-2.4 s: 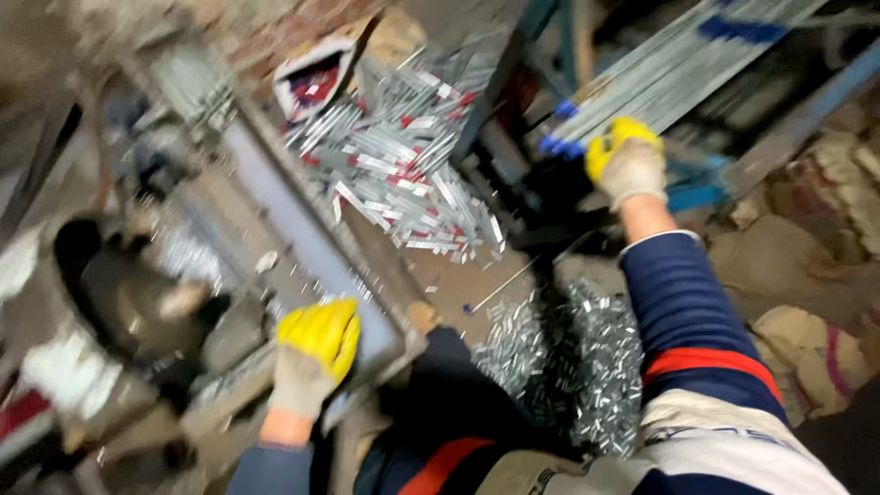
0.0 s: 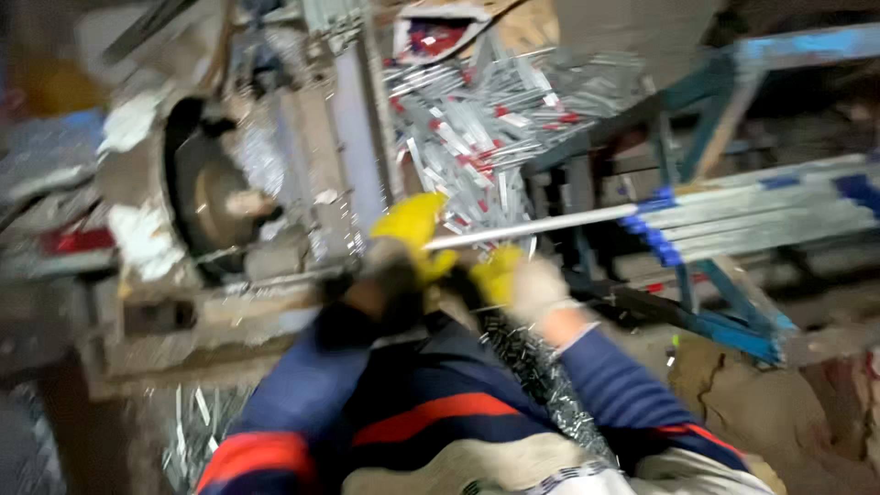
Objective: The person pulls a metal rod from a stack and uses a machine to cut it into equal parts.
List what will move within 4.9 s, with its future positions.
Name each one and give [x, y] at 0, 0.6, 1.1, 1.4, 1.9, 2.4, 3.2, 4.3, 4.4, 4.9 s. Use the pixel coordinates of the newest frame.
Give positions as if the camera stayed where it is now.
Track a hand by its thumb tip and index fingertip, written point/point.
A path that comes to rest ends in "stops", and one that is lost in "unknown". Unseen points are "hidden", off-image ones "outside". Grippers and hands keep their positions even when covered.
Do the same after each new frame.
left hand: [451, 249]/[436, 205] [446, 247]/[429, 235] [442, 232]/[429, 231] [453, 240]/[430, 226] [447, 245]/[426, 234] [450, 255]/[426, 232] [444, 248]/[433, 229] [438, 254]/[428, 216] [433, 242]/[425, 223] [446, 253]/[437, 218]
right hand: [474, 284]/[485, 267] [534, 221]/[541, 217] [536, 217]/[541, 215] [538, 208]/[541, 209] [533, 216]/[536, 213] [532, 218]/[537, 215] [534, 214]/[533, 215] stops

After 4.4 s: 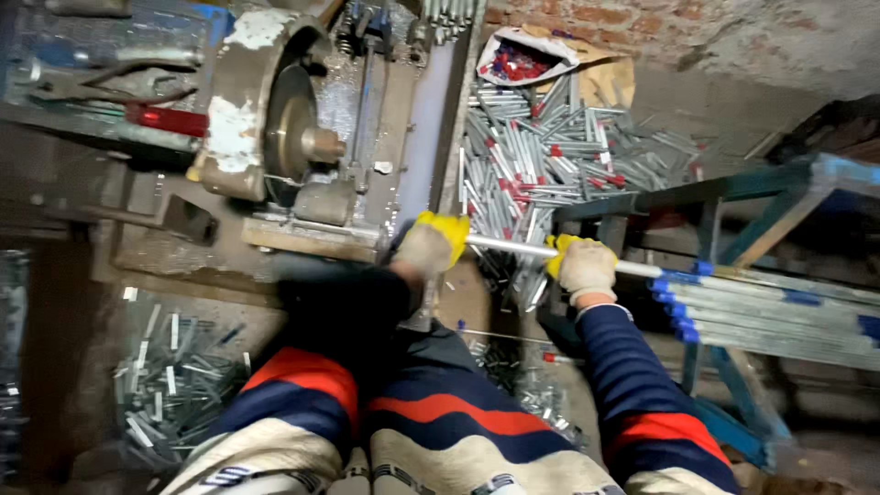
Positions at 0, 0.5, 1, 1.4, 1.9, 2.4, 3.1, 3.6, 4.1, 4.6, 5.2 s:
long silver metal rod with blue markings: [639, 269] [642, 269] [637, 265] [640, 267] [643, 268] [632, 269] [640, 269] [599, 267] [549, 256] stops
left hand: [463, 248]/[462, 228] [471, 262]/[475, 226] [480, 260]/[466, 227] [471, 259]/[453, 239] [459, 245]/[459, 232] [511, 210]/[494, 194] [440, 265]/[445, 247] [446, 320]/[446, 301] [460, 275]/[450, 220] [461, 267]/[457, 220] [453, 243]/[448, 238]
right hand: [560, 254]/[560, 258] [561, 250]/[561, 252] [559, 248]/[559, 253] [561, 249]/[561, 253] [563, 251]/[561, 255] [485, 264]/[498, 230] [536, 178]/[554, 159] [549, 261]/[559, 263] [421, 236]/[437, 231] [584, 277]/[605, 270] [573, 272]/[597, 266]

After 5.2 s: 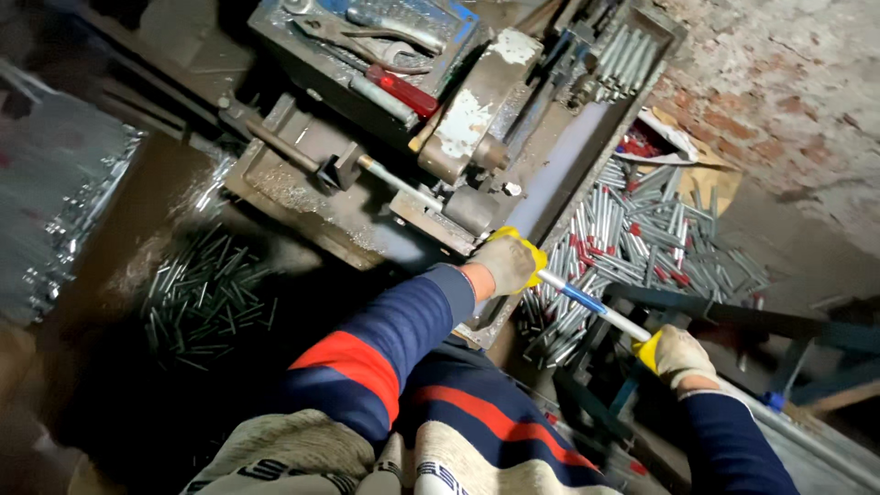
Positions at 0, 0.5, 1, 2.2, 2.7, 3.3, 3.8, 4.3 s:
long silver metal rod with blue markings: [616, 319] [612, 316] [613, 313] [614, 307] [638, 310] [615, 317] [612, 309] [611, 301]
left hand: [535, 275]/[530, 268] [533, 271]/[534, 274] [543, 276]/[538, 275] [539, 261]/[532, 259] [550, 264]/[538, 260] [539, 276]/[526, 263] [541, 268]/[532, 266] [554, 271]/[538, 261]
right hand: [632, 345]/[655, 349] [647, 354]/[663, 353] [642, 357]/[666, 350] [632, 321]/[640, 327] [648, 333]/[662, 323] [649, 349]/[648, 338] [650, 339]/[650, 340] [635, 330]/[655, 322]

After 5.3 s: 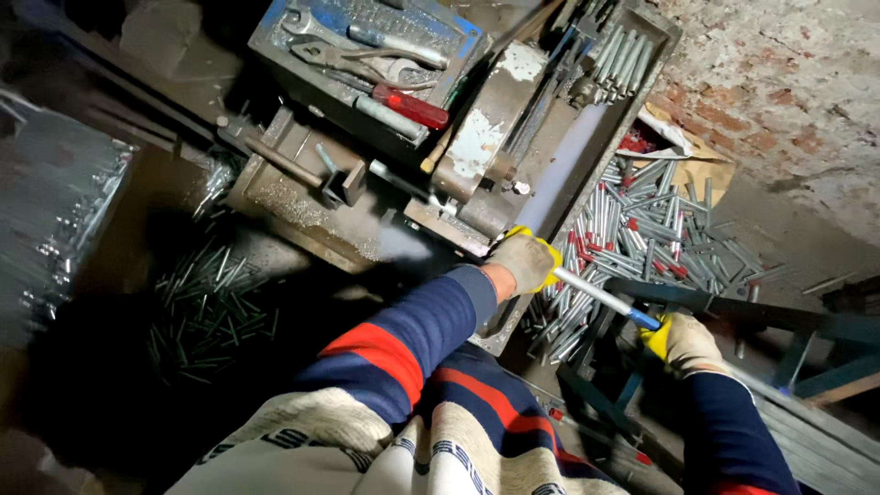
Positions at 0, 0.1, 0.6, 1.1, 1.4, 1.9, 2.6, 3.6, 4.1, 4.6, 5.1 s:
long silver metal rod with blue markings: [622, 307] [623, 303] [648, 337] [621, 316] [620, 314] [621, 304] [625, 314] [629, 317] [622, 311] [617, 304] [620, 322]
left hand: [552, 271]/[542, 267] [554, 268]/[542, 264] [547, 290]/[536, 277] [548, 281]/[537, 273] [546, 277]/[539, 272] [549, 268]/[541, 263] [549, 274]/[539, 267] [546, 278]/[533, 272] [544, 274]/[539, 272] [555, 274]/[541, 270] [537, 281]/[527, 276]
right hand: [643, 332]/[653, 332] [641, 324]/[650, 324] [691, 375]/[704, 365] [652, 340]/[648, 335] [652, 336]/[654, 338] [640, 328]/[663, 322] [650, 334]/[656, 336] [656, 348]/[659, 341] [655, 340]/[656, 339] [639, 326]/[658, 321] [638, 340]/[647, 337]

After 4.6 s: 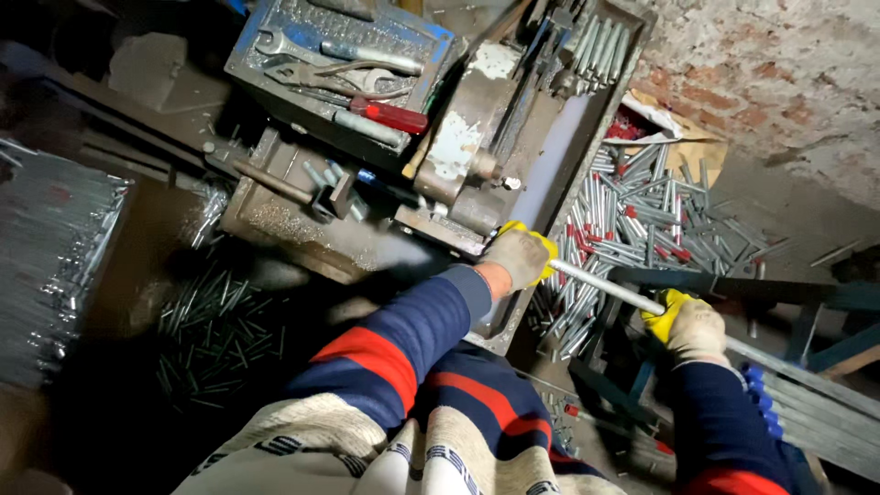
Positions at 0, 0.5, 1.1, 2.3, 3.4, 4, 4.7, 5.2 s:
long silver metal rod with blue markings: [619, 292] [624, 308] [624, 292] [626, 300] [621, 311] [625, 292] [631, 307] [623, 294]
left hand: [554, 266]/[539, 264] [536, 275]/[526, 271] [548, 264]/[539, 261] [542, 267]/[532, 260] [533, 279]/[522, 272] [546, 262]/[535, 254] [542, 276]/[529, 268] [545, 263]/[538, 260]
right hand: [643, 312]/[662, 304] [643, 325]/[653, 322] [657, 313]/[664, 312] [649, 318]/[655, 317] [635, 329]/[649, 322] [655, 314]/[662, 313] [658, 331]/[668, 329] [652, 316]/[656, 315]

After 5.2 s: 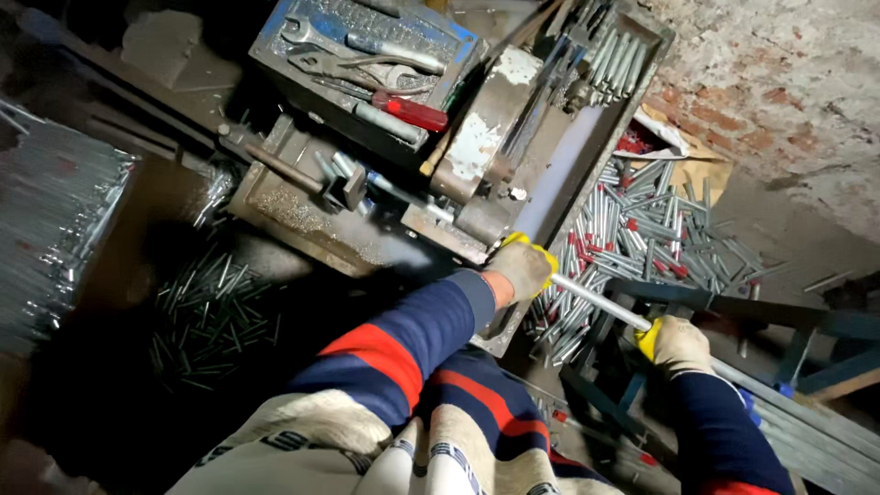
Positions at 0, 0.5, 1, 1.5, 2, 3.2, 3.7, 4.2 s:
right hand: [646, 335]/[650, 335] [642, 325]/[656, 326] [640, 345]/[655, 343] [655, 339]/[659, 335] [707, 374]/[716, 362] [644, 330]/[653, 324] [630, 343]/[645, 345] [648, 338]/[651, 335]

